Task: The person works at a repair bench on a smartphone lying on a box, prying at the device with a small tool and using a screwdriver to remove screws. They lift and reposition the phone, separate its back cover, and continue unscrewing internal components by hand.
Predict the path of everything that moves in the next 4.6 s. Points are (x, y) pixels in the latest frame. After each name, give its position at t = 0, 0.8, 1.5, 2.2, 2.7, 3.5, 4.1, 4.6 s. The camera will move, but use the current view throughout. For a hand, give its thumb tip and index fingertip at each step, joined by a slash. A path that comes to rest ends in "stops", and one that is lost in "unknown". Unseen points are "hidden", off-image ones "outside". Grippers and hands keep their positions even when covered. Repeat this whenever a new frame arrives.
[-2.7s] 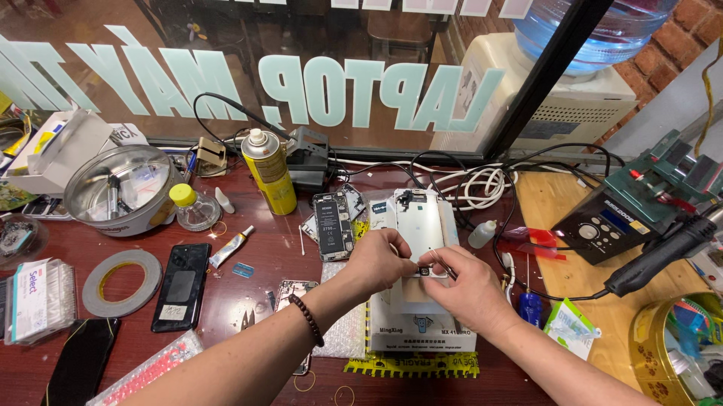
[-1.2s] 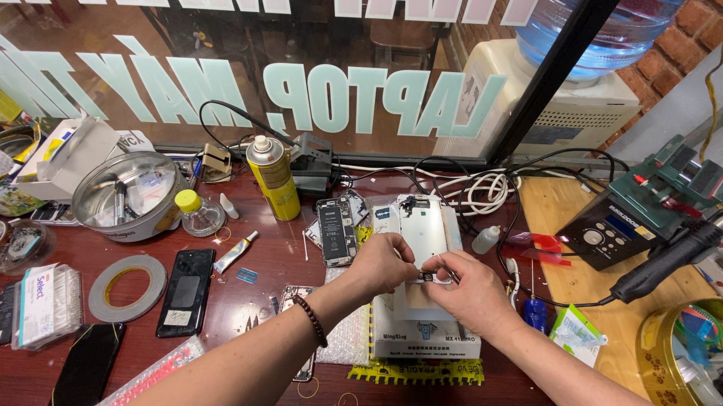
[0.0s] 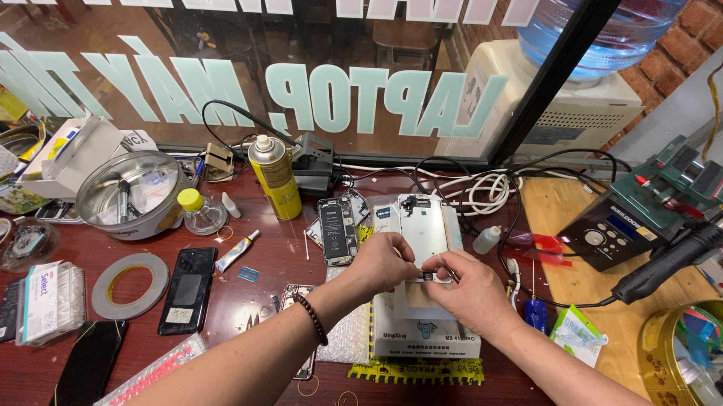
right hand: (428, 286)/(427, 268) (429, 286)/(428, 268) (429, 287)/(428, 269) (427, 287)/(427, 269) (448, 277)/(448, 267) (433, 286)/(431, 279) (437, 281)/(435, 274) (443, 271)/(441, 267)

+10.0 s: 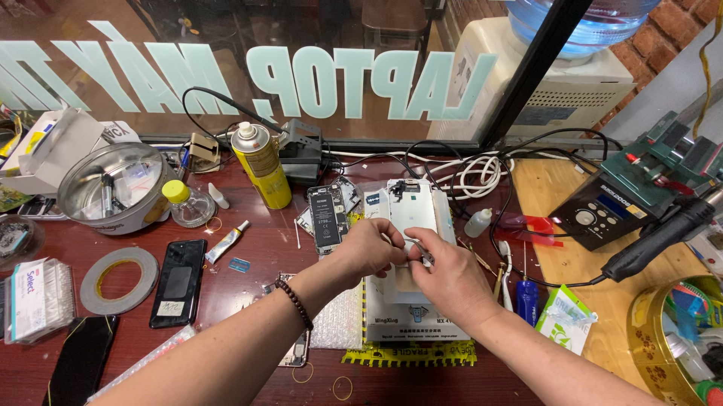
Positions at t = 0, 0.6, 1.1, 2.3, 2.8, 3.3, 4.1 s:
metal tweezers: (424, 254) (423, 253) (440, 236) (433, 231) (449, 232) (450, 244) (448, 249)
right hand: (414, 261)/(410, 231) (411, 261)/(408, 235) (417, 256)/(429, 244) (417, 261)/(430, 254) (431, 249)/(434, 250) (431, 257)/(435, 259) (432, 260)/(437, 260)

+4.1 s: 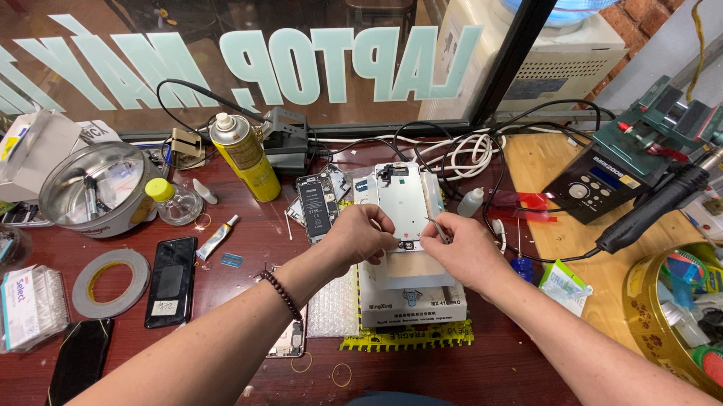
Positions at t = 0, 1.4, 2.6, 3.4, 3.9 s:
metal tweezers: (439, 230) (440, 255) (432, 251) (425, 256) (424, 256)
right hand: (424, 242)/(429, 242) (435, 256)/(427, 248) (425, 257)/(420, 241) (420, 263)/(415, 248) (419, 263)/(413, 248)

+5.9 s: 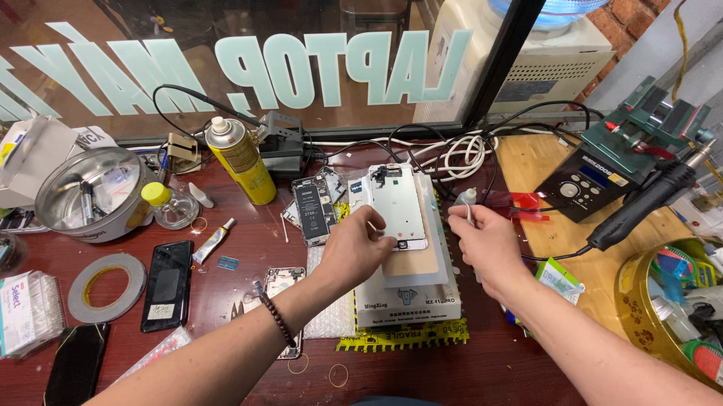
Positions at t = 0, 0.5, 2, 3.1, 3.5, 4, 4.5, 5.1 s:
metal tweezers: (470, 223) (468, 267) (408, 256) (408, 254) hidden hidden hidden hidden
left hand: (392, 242)/(382, 233) (389, 246)/(374, 236) (389, 237)/(363, 228) (392, 236)/(372, 229) (385, 229)/(378, 230) (378, 227)/(369, 232) (353, 201)/(347, 207) (352, 201)/(348, 210)
right hand: (453, 221)/(450, 217) (469, 238)/(466, 236) (406, 261)/(398, 241) (403, 257)/(402, 235) (429, 212)/(431, 208) (426, 216)/(432, 205) (435, 214)/(438, 199) (444, 208)/(448, 195)

